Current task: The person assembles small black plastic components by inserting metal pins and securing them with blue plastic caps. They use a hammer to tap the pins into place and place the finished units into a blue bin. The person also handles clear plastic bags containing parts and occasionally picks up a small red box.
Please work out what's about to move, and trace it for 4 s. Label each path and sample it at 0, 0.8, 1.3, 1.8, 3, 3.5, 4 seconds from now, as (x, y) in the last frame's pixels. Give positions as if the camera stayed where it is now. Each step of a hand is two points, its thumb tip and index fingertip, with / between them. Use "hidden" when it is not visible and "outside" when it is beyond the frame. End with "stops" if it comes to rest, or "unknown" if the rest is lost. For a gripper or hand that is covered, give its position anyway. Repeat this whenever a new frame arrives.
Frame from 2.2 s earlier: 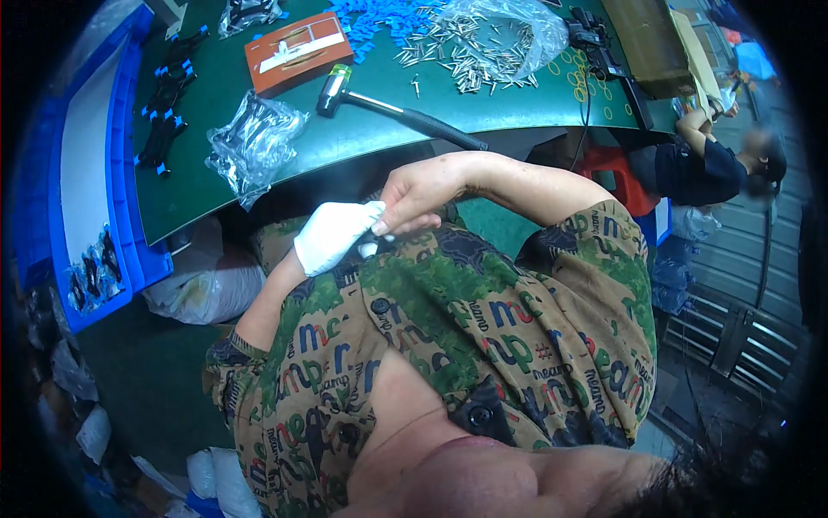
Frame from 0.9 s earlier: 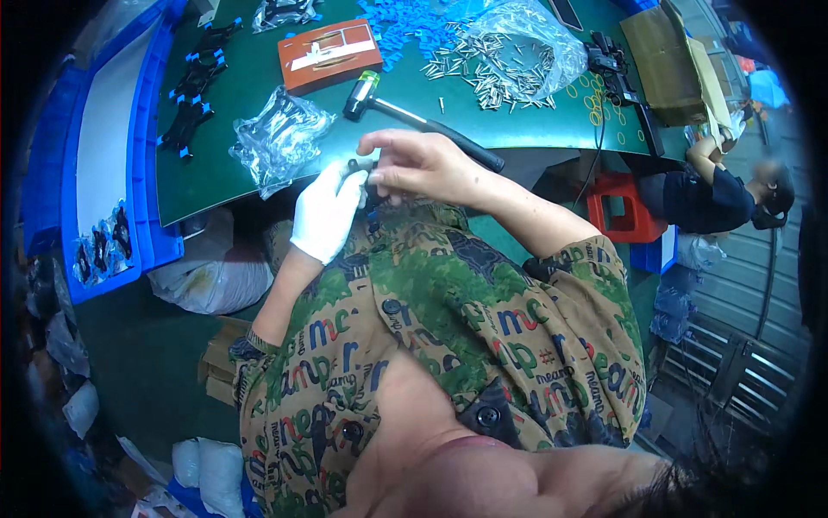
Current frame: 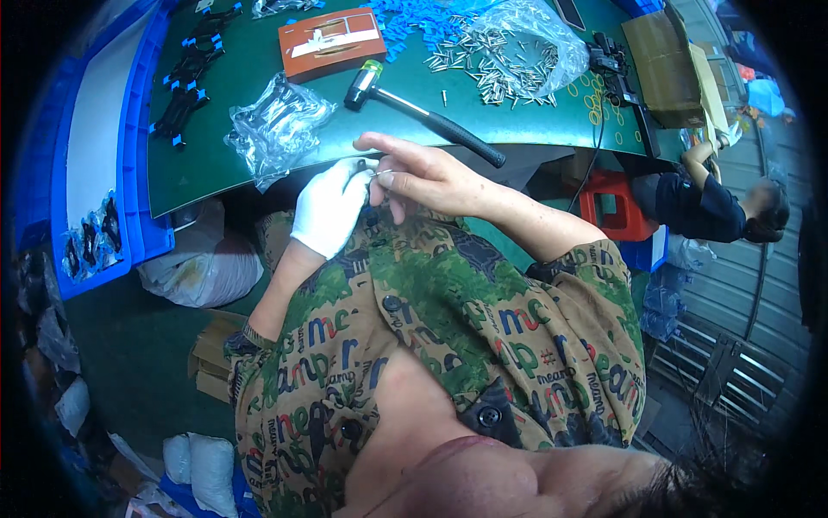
black X-shaped bracket with blue caps: (371, 185) (371, 187) (371, 198) (372, 207) (366, 221) stops
small metal pin: (383, 172) (369, 172) hidden hidden (355, 186) stops
left hand: (366, 176)/(366, 166) (366, 185)/(361, 172) (360, 197)/(360, 189) (350, 176)/(367, 188) (354, 197)/(366, 204) (358, 196)/(367, 204) (363, 201)/(366, 200)
right hand: (385, 175)/(356, 145) (384, 179)/(354, 138) (391, 183)/(348, 148) (396, 179)/(371, 145) (367, 180)/(355, 166) (364, 182)/(356, 170) (409, 96)/(401, 78)

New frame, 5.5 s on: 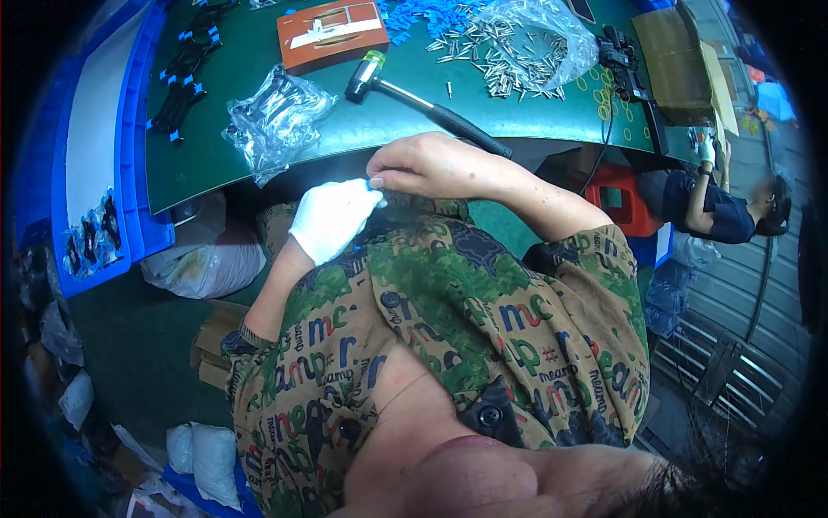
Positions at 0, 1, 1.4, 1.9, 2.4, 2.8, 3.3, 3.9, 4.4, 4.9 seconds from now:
black X-shaped bracket with blue caps: (375, 220) (385, 224) (383, 227) (338, 190) (364, 186) (376, 180) (380, 183) (395, 192) (386, 190) (383, 206)
small metal pin: hidden hidden hidden hidden hidden hidden hidden (370, 142) (365, 158) (361, 173)
small blue plastic cap: (371, 184) (376, 194) (373, 198) (365, 168) (394, 172) (407, 169) (413, 175) (428, 185) (417, 199) (406, 213)
left hand: (372, 198)/(374, 205) (378, 211)/(374, 216) (374, 209)/(380, 220) (327, 183)/(342, 164) (345, 170)/(358, 159) (358, 160)/(372, 153) (365, 164)/(378, 155) (379, 161)/(391, 163) (371, 162)/(381, 164) (365, 184)/(375, 182)
right hand: (379, 184)/(377, 177) (386, 201)/(397, 192) (379, 207)/(387, 202) (450, 84)/(448, 71) (450, 85)/(447, 79) (452, 70)/(446, 60) (427, 80)/(426, 72) (369, 132)/(363, 136) (377, 150)/(363, 139) (379, 169)/(359, 161)

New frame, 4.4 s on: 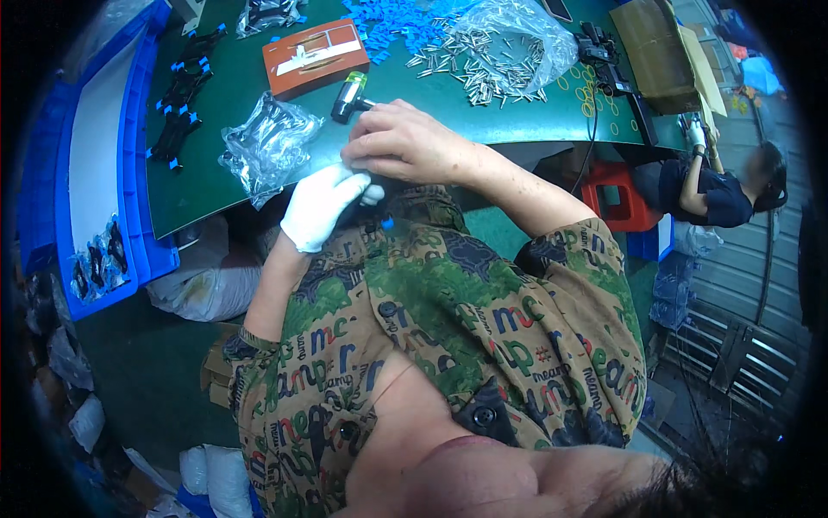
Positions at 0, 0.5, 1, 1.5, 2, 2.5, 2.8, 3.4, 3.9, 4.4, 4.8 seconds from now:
black X-shaped bracket with blue caps: (378, 205) (376, 220) (377, 224) (377, 228) (370, 231) (371, 232) (372, 233) (376, 231) (377, 231) (387, 238) (388, 242)
small metal pin: (355, 175) (353, 189) (354, 193) (354, 197) (353, 194) (353, 193) (354, 193) (357, 192) (355, 198) hidden hidden
small blue plastic cap: (408, 211) (399, 226) (399, 229) (400, 233) (396, 235) (397, 235) (398, 235) (399, 235) (400, 237) (404, 251) hidden
small blue plastic cap: hidden hidden hidden hidden hidden hidden hidden (361, 148) (356, 188) (369, 210) (371, 210)
left hand: (362, 178)/(371, 180) (357, 200)/(368, 198) unknown
right hand: (365, 167)/(352, 157) (369, 185)/(349, 178) (369, 187)/(349, 180) (369, 190)/(350, 182) (400, 82)/(389, 69) (415, 56)/(394, 56) (389, 66)/(413, 57) (370, 147)/(372, 145) (365, 191)/(376, 187) (375, 211)/(396, 203) (376, 218)/(392, 211)

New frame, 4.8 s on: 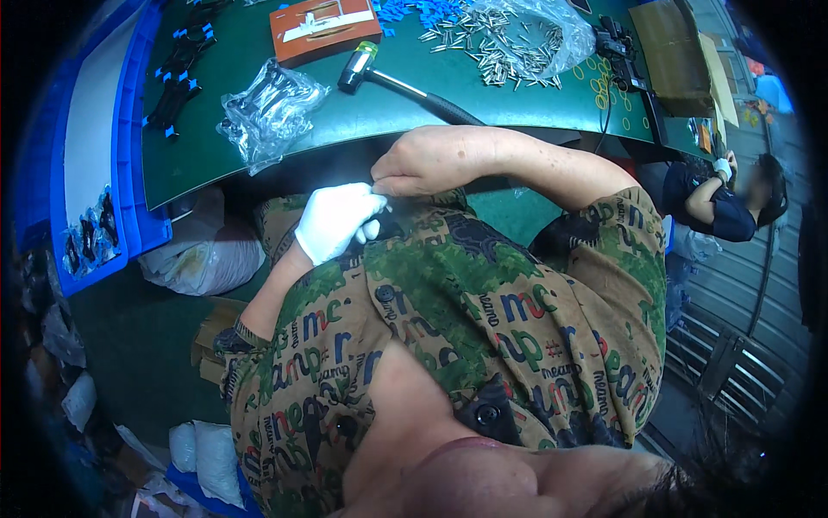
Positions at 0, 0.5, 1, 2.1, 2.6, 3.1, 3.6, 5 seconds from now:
black X-shaped bracket with blue caps: (391, 220) (393, 225) (393, 221) (393, 220) (394, 220) (394, 220) (395, 224) (334, 7)
black-handled mallet hammer: (415, 95) (415, 95) (415, 95) (415, 95) (415, 95) (415, 95) (415, 95) outside
left hand: (377, 203)/(381, 210) (381, 206)/(385, 216) (385, 200)/(386, 215) (388, 206)/(385, 217) (389, 208)/(385, 216) (390, 209)/(386, 215) (391, 211)/(391, 217) (319, 11)/(324, 5)
right hand: (380, 194)/(397, 187) (385, 196)/(401, 187) (389, 184)/(407, 183) (392, 186)/(410, 181) (393, 189)/(414, 184) (394, 193)/(413, 190) (392, 199)/(414, 194) outside

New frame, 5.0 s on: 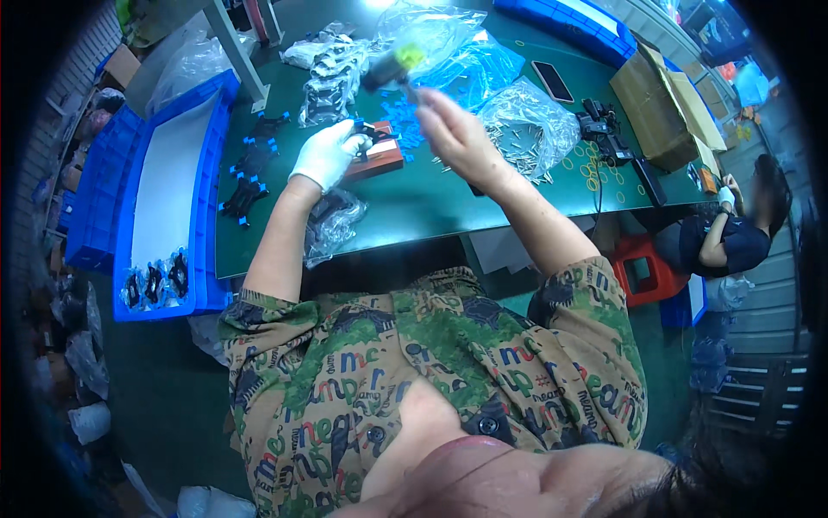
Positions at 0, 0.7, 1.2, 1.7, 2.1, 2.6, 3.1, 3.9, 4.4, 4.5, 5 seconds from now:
black X-shaped bracket with blue caps: (369, 135) (355, 143) (342, 147) (349, 134) (354, 138) (336, 128) (290, 156) (297, 152) stops
black-handled mallet hammer: (420, 109) (440, 141) (442, 155) (438, 154) (407, 106) (428, 144) (454, 207) (460, 194) stops
left hand: (358, 138)/(361, 132) (356, 144)/(349, 117) (338, 152)/(322, 146) (347, 134)/(331, 125) (354, 139)/(345, 132) (327, 126)/(316, 117) (285, 148)/(278, 137) (286, 202)/(285, 194) (322, 275)/(323, 266) (324, 272)/(325, 262) (303, 208)/(292, 187)
right hand: (421, 116)/(419, 99) (441, 151)/(440, 129) (441, 162)/(440, 140) (435, 161)/(434, 141) (414, 115)/(411, 89) (431, 158)/(428, 133) (448, 209)/(446, 195) (425, 194)/(434, 184) (355, 189)/(363, 181) (357, 183)/(362, 173) (352, 162)/(349, 158)

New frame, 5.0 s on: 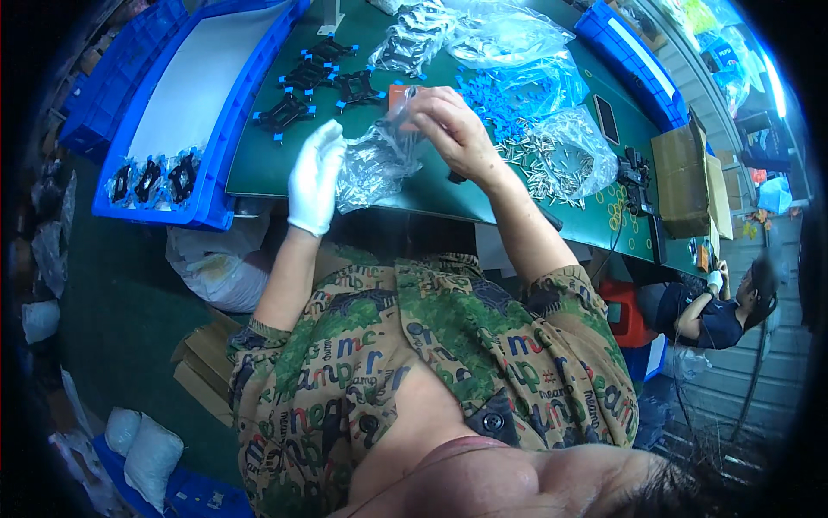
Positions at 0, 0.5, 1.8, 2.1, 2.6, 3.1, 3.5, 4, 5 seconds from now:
bare black X-shaped bracket: (371, 164) (398, 178) (420, 164) (424, 155) (396, 174) (407, 194) (424, 200) (427, 197) (434, 225)
small clear plastic bag: (386, 146) (399, 176) (449, 121) (472, 89) (495, 58) (496, 45) hidden hidden hidden
small metal pin: hidden hidden hidden hidden hidden hidden hidden (495, 147) (435, 198)
left hand: (338, 149)/(331, 125) (413, 178)/(422, 166) (440, 131)/(425, 108) (419, 119)/(422, 103) (376, 164)/(387, 147) (392, 188)/(401, 169) (414, 196)/(420, 180) (419, 190)/(423, 178) (430, 210)/(440, 215)
right hand: (414, 120)/(411, 115) (411, 156)/(410, 147) (470, 110)/(448, 114) (508, 84)/(485, 82) (510, 64)/(508, 64) (522, 86)/(521, 78) (501, 171)/(497, 159) (493, 169)/(493, 160) (444, 201)/(434, 187)

